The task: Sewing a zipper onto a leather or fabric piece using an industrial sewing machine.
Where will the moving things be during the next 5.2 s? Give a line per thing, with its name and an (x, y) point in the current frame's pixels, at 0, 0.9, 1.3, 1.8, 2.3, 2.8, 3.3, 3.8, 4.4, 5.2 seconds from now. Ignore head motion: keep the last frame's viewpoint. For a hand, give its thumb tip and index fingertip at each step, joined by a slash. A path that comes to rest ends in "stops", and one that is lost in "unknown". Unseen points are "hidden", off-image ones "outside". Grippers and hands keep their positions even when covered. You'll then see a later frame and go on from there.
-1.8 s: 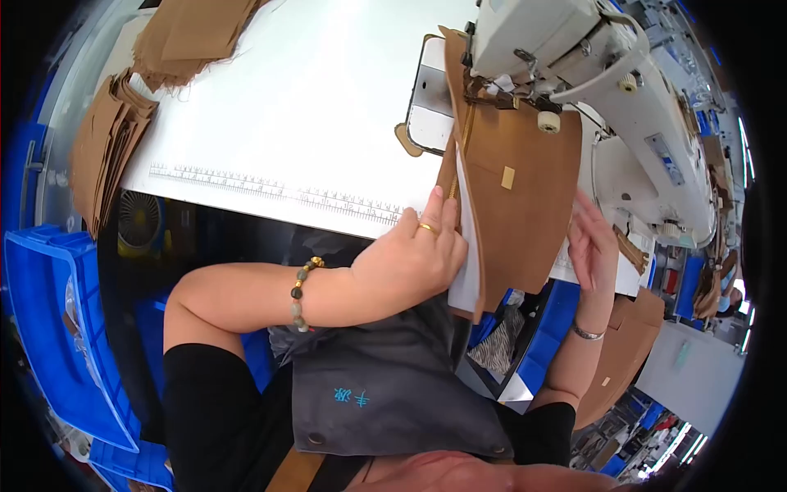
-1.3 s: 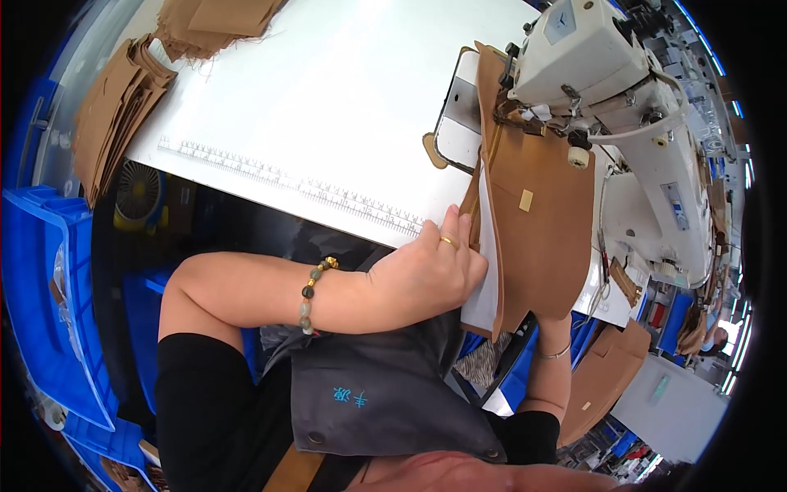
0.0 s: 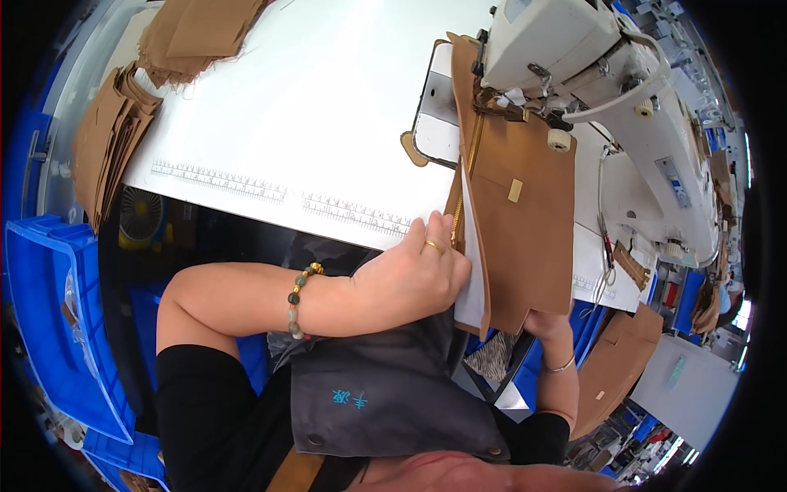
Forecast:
brown panel with gold zipper and label: (514, 200) (485, 204) (486, 198) (484, 198) (488, 186) (495, 160) (495, 158) (498, 153) (504, 133) (504, 133)
left hand: (436, 261)/(430, 252) (388, 198)/(409, 180) (417, 242)/(448, 183) (418, 252)/(454, 175) (425, 232)/(457, 158) (445, 187)/(462, 118) (443, 186)/(457, 117) (430, 213)/(458, 157) (444, 187)/(463, 133) (454, 162)/(462, 120)
right hand: (512, 287)/(519, 270) (431, 275)/(437, 238) (452, 251)/(467, 200) (441, 253)/(464, 185) (448, 233)/(468, 173) (458, 188)/(472, 133) (458, 184)/(476, 135) (458, 208)/(466, 165) (461, 182)/(475, 149) (469, 162)/(480, 128)

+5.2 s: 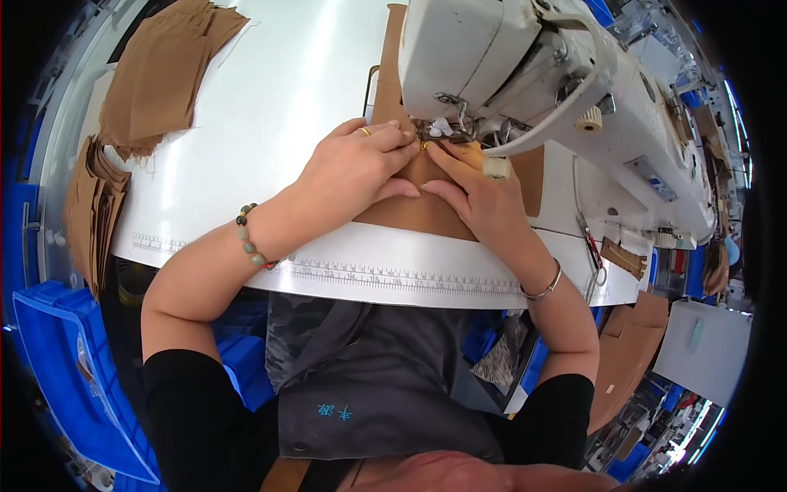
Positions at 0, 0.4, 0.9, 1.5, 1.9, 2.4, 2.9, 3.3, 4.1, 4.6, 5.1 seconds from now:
brown panel with gold zipper and label: (457, 153) (445, 148) (445, 141) (448, 142) (457, 149) (452, 148) (450, 143) (451, 147) (453, 147) (442, 151) (480, 195)
left hand: (408, 194)/(411, 147) (411, 182)/(410, 147) (379, 128)/(375, 127) (402, 175)/(401, 167) (366, 179)/(365, 172) (399, 211)/(409, 164) (405, 203)/(408, 153) (405, 200)/(408, 151) (407, 198)/(408, 146) (404, 180)/(402, 140) (396, 181)/(402, 146)
right hand: (424, 191)/(431, 152) (465, 172)/(460, 144) (452, 171)/(460, 181) (456, 165)/(464, 184) (418, 204)/(418, 171) (422, 203)/(419, 177) (428, 186)/(429, 167) (428, 178)/(431, 168) (428, 175)/(431, 166) (448, 171)/(454, 145) (396, 239)/(406, 201)

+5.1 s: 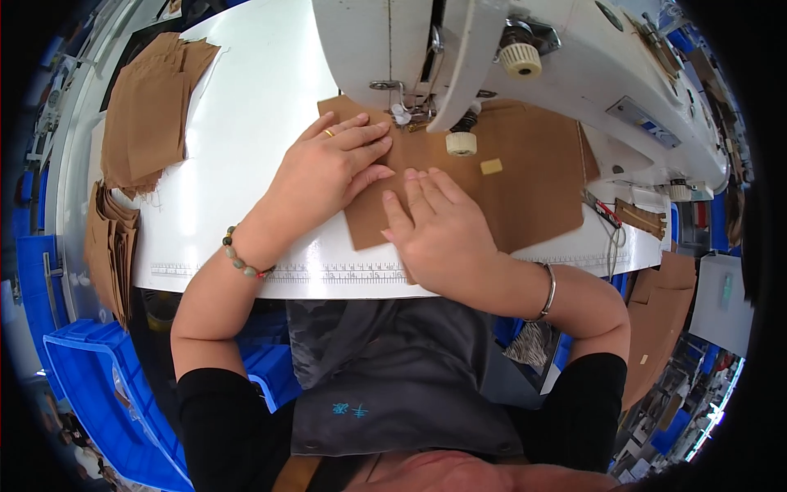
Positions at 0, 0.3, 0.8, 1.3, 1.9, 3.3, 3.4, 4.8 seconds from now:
brown panel with gold zipper and label: (473, 175) (464, 177) (460, 184) (461, 184) (460, 179) (471, 169) (472, 168) (442, 246)
red and black thread snips: (600, 207) (600, 207) (600, 207) (600, 207) (600, 207) (600, 207) (600, 207) (591, 226)
left hand: (384, 175)/(385, 139) (384, 188)/(386, 142) (399, 217)/(390, 150) (398, 209)/(390, 141) (396, 204)/(386, 139) (381, 175)/(390, 136) (378, 172)/(393, 135) (354, 300)/(378, 270)
right hand: (395, 232)/(398, 192) (401, 224)/(402, 204) (413, 191)/(420, 157) (411, 180)/(422, 154) (411, 173)/(422, 154) (314, 249)/(362, 127) (291, 222)/(388, 84) (591, 234)/(596, 217)

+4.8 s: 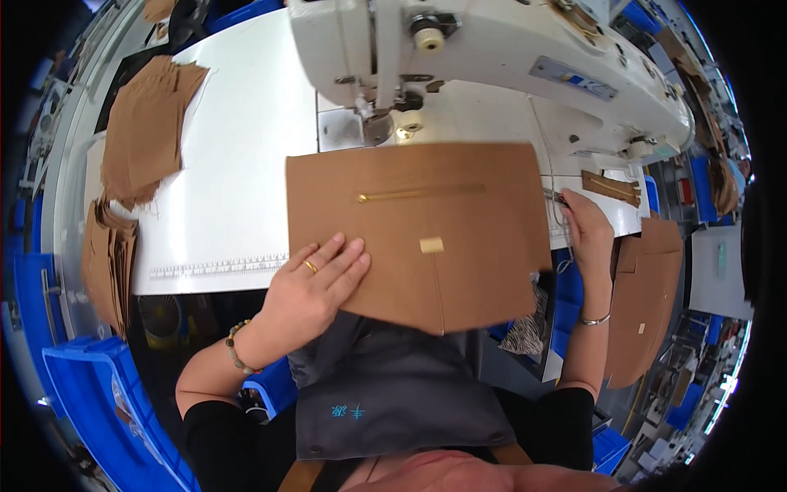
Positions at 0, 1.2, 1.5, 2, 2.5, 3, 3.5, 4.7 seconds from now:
brown panel with gold zipper and label: (418, 231) (415, 261) (418, 259) (419, 265) (657, 278) (647, 285) (656, 294) (656, 294)
red and black thread snips: (561, 199) (377, 168) (522, 160) (632, 239) hidden hidden hidden hidden
brown zipper with gold teeth: hidden hidden hidden hidden hidden hidden (598, 179) (494, 222)
left hand: (340, 287)/(361, 257) (347, 307)/(372, 293) (344, 306)/(365, 293) (331, 300)/(356, 290) (271, 258)/(291, 227) (283, 254)/(300, 224) (290, 255)/(303, 222) (339, 149)/(346, 114)
right hand: (563, 209)/(566, 192) (400, 171)/(396, 161) (531, 170)/(530, 153) (454, 197)/(482, 181) (699, 301)/(700, 305) (660, 278)/(673, 278) (625, 192)/(622, 182) (509, 209)/(492, 194)

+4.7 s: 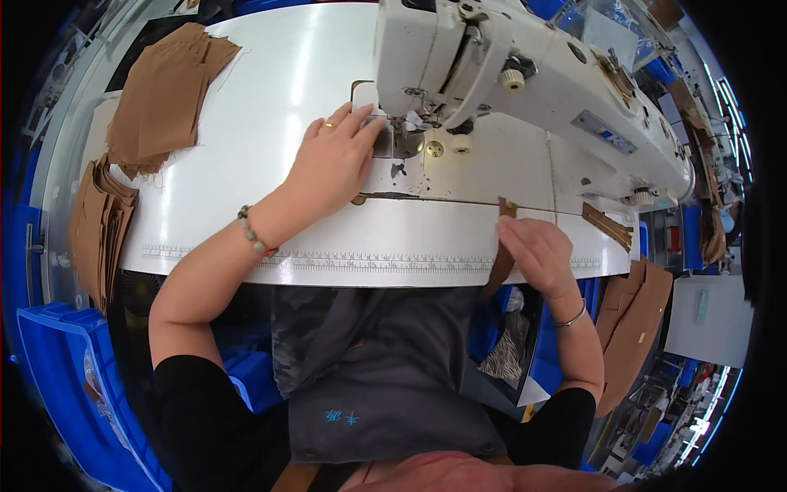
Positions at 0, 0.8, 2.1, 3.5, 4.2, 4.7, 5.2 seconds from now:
brown zipper with gold teeth: (503, 248) (435, 239) (436, 240) (443, 216) (432, 213) (434, 216) (437, 202)
brown rectangular fabric strip: hidden hidden (272, 202) (404, 225) (406, 229) (411, 230) (420, 217)
left hand: (363, 155)/(377, 122) (360, 122)/(389, 111) (271, 203)/(260, 157) (365, 202)/(381, 204) (370, 209)/(398, 164) (385, 212)/(396, 162) (391, 194)/(393, 147)
right hand: (518, 238)/(506, 223) (455, 220)/(442, 198) (454, 220)/(443, 199) (433, 192)/(409, 174) (433, 184)/(412, 163) (431, 192)/(410, 168) (432, 169)/(408, 147)

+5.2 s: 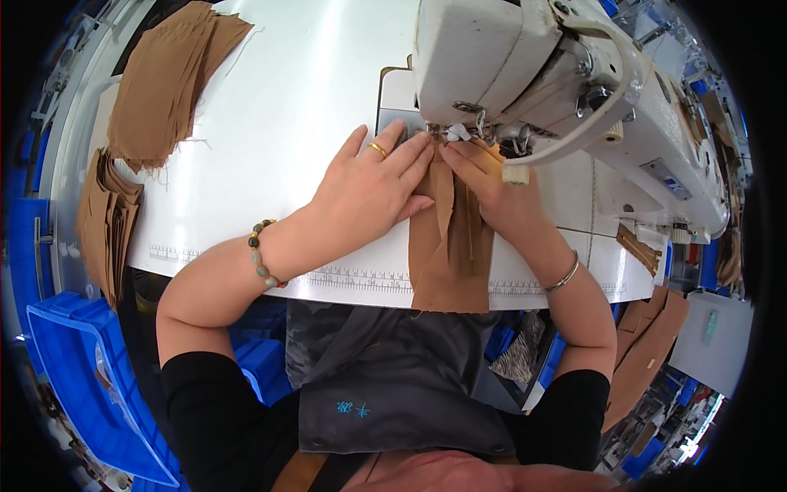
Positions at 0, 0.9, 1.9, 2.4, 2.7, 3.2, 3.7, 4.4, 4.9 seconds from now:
brown zipper with gold teeth: (470, 212) (448, 256) (454, 284) (433, 245) (444, 240) (432, 234) (421, 236) (415, 223) (422, 235)
left hand: (421, 200)/(426, 147) (389, 315)/(412, 290) (427, 234)/(432, 174) (399, 221)/(430, 180) (400, 231)/(424, 189) (400, 244)/(419, 178) (434, 245)/(421, 177) (426, 226)/(416, 159) (419, 227)/(424, 174)
right hand: (467, 173)/(443, 147) (433, 295)/(423, 270) (448, 313)/(435, 294) (459, 228)/(444, 210) (464, 236)/(450, 222) (447, 231)/(434, 213) (439, 220)/(438, 187) (438, 228)/(436, 173) (440, 247)/(444, 184)

